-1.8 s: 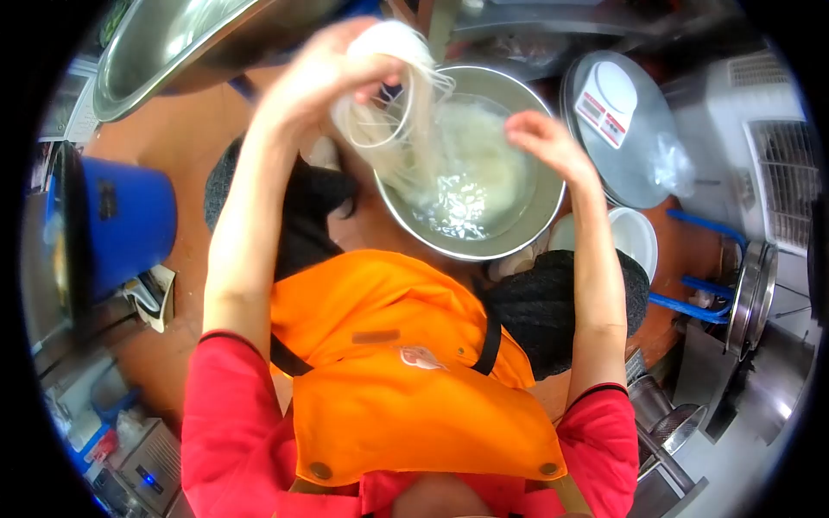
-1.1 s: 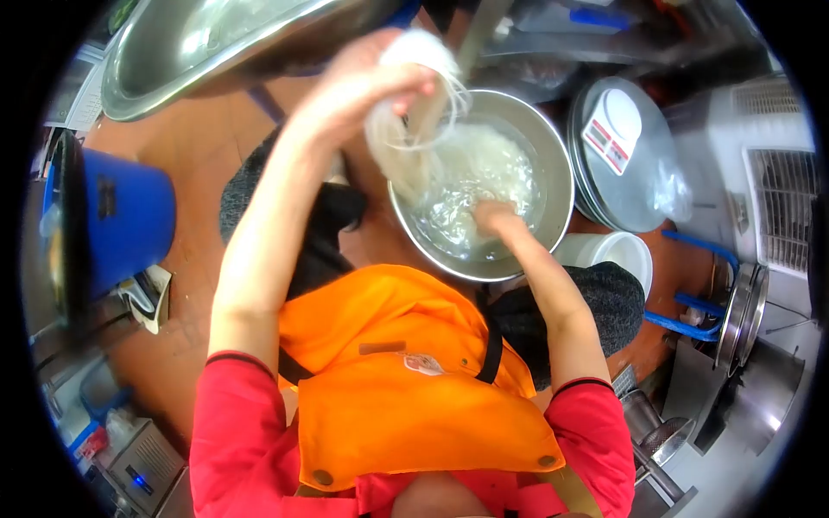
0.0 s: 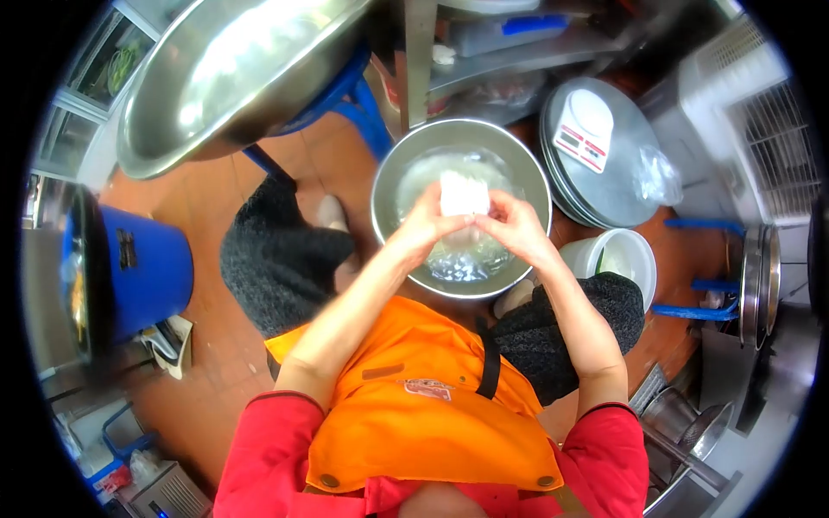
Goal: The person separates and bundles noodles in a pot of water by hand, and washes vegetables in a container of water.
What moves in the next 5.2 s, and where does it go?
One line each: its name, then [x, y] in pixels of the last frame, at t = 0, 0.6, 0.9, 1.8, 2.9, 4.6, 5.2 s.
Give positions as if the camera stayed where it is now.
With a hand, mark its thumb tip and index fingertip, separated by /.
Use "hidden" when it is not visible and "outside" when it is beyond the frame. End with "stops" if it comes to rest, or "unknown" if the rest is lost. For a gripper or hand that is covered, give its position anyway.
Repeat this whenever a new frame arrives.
tied white noodle bundle: hidden [477, 209] [499, 206] [582, 206] [532, 199] [578, 106] [563, 87]
loose bunch of wet white noodles: [462, 199] [446, 205] [433, 210] [377, 202] [393, 204] [380, 233] [380, 233]
left hand: [472, 217]/[464, 184] [463, 223]/[459, 187] [431, 228]/[431, 187] [384, 196]/[386, 174] [392, 202]/[394, 176] outside unknown
right hand: [475, 220]/[474, 201] [472, 229]/[463, 221] [506, 207]/[501, 214] [607, 185]/[601, 192] [556, 177]/[555, 181] [540, 170]/[529, 164] [512, 215]/[502, 218]

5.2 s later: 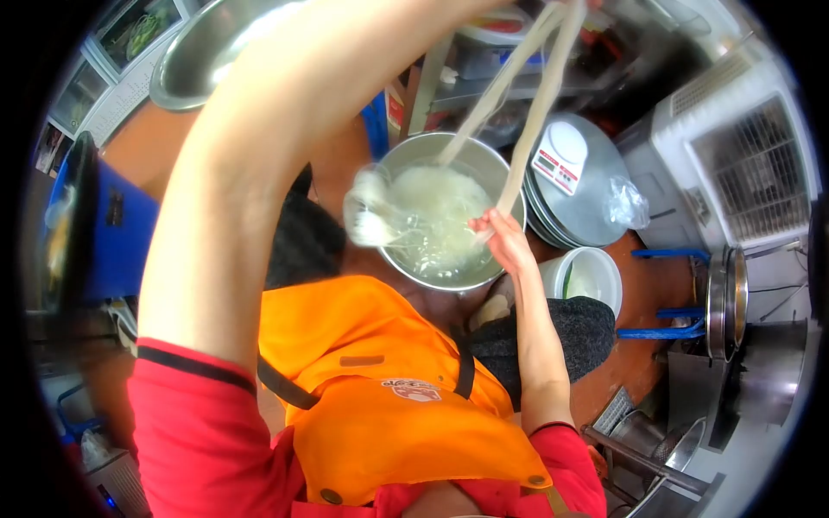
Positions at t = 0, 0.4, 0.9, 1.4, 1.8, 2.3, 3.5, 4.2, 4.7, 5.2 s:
tied white noodle bundle: [544, 97] [505, 117] [521, 117] [521, 114] [505, 168] [498, 198] [498, 163] [522, 128] [489, 183] [497, 153]
left hand: outside [550, 5]/[541, 12] [585, 8]/[577, 11] [504, 10]/[514, 16] [462, 100]/[470, 103] [465, 132]/[472, 138] [469, 141]/[478, 137] [509, 186]/[510, 192] [487, 159]/[479, 154] [488, 161]/[500, 147]
right hand: [493, 212]/[484, 214] [543, 198]/[536, 205] [470, 224]/[469, 220] [578, 208]/[575, 221] [594, 178]/[585, 172] [531, 199]/[497, 211] [513, 151]/[480, 161] [518, 119]/[507, 123] [479, 190]/[469, 182] [493, 158]/[479, 151]

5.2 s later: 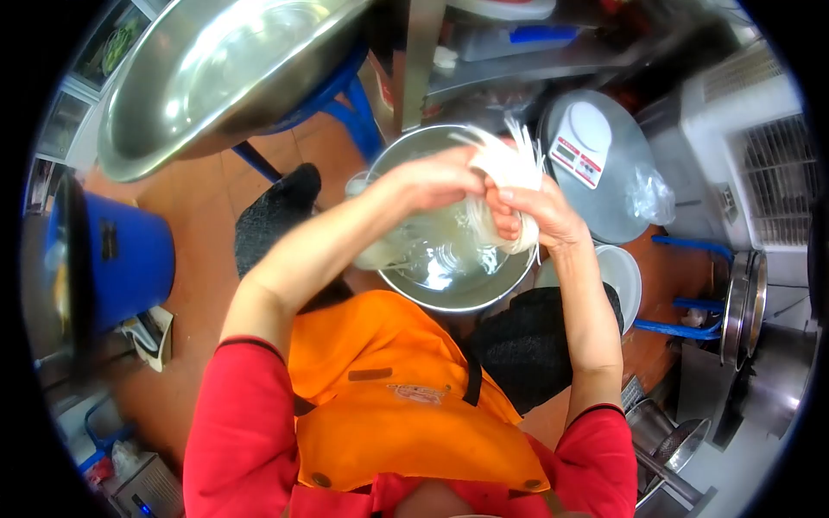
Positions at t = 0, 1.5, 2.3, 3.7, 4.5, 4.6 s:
tied white noodle bundle: [509, 179] [505, 188] [473, 208] [609, 197] [514, 214] [483, 239]
left hand: [498, 189]/[514, 160] [384, 267]/[381, 260] [369, 256]/[368, 252] [441, 126]/[440, 126] [483, 241]/[476, 245] [473, 225]/[467, 228]
right hand: [503, 195]/[485, 180] [493, 197]/[491, 193] [459, 219]/[457, 211] [592, 216]/[584, 196] [522, 228]/[523, 207] [509, 248]/[508, 228]

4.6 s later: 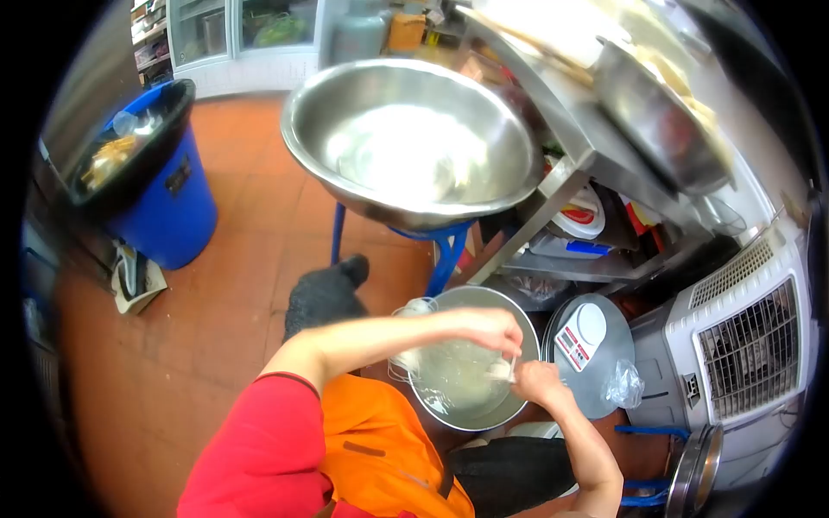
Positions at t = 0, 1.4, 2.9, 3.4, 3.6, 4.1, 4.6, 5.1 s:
tied white noodle bundle: [508, 370] [508, 364] [552, 330] [525, 324] [507, 324] [511, 336] [516, 333] [521, 331]
left hand: [516, 353]/[508, 355] [521, 339]/[517, 343] [540, 345]/[541, 352] [530, 327]/[530, 330] [511, 335]/[514, 330] [514, 353]/[514, 349] [518, 349]/[520, 345] [524, 351]/[527, 343]
right hand: [517, 385]/[520, 372] [520, 380]/[520, 358] [556, 346]/[558, 331] [523, 366]/[531, 340] [563, 355]/[561, 342] [573, 369]/[581, 351] [577, 368]/[583, 349] [528, 355]/[527, 321]

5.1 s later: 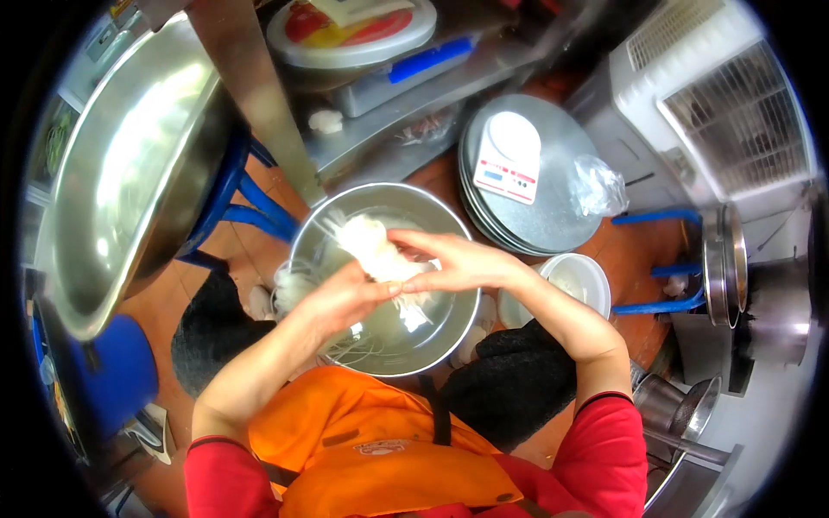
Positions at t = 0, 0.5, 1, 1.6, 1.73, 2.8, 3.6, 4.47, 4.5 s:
tied white noodle bundle: [382, 256] [394, 227] [504, 211] [537, 209] [535, 212] [483, 236] [443, 249] [491, 226] [495, 227]
left hand: [401, 284]/[409, 256] [381, 267]/[387, 244] [405, 271]/[414, 242] [432, 253]/[427, 249] [428, 257]/[424, 256] [428, 261]/[422, 262] [423, 243]/[441, 244] [374, 296]/[381, 299] [375, 297]/[381, 300]
right hand: [407, 292]/[387, 231] [415, 252]/[411, 208] [503, 240]/[504, 205] [542, 237]/[544, 205] [542, 235]/[542, 204] [488, 251]/[474, 229] [452, 275]/[431, 251] [499, 241]/[475, 214] [503, 241]/[478, 213]

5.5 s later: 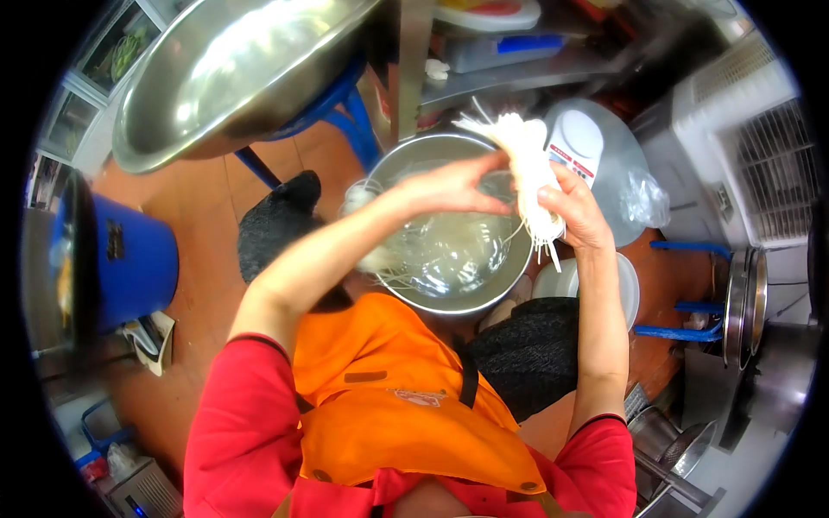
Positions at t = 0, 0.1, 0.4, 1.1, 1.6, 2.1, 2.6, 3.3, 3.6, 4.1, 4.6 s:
tied white noodle bundle: [532, 175] [529, 173] [534, 159] [467, 220] [475, 188] [510, 200] [475, 219] [489, 190] [569, 144] [584, 127] [585, 129]
left hand: [510, 213]/[513, 157] [516, 208]/[524, 168] [498, 192]/[500, 201] [477, 193]/[473, 202] [478, 187]/[475, 199] [496, 198]/[496, 205] [476, 192]/[479, 198] [477, 217]/[482, 219] [455, 215]/[461, 222] [447, 216]/[452, 221] [448, 219]/[453, 223]
right hand: [537, 191]/[522, 167] [535, 190]/[518, 166] [537, 170]/[533, 152] [502, 217]/[493, 191] [511, 205]/[511, 174] [516, 211]/[508, 188] [514, 223]/[497, 185] [511, 215]/[504, 181] [576, 160]/[577, 144] [590, 146]/[598, 128] [602, 146]/[615, 126]

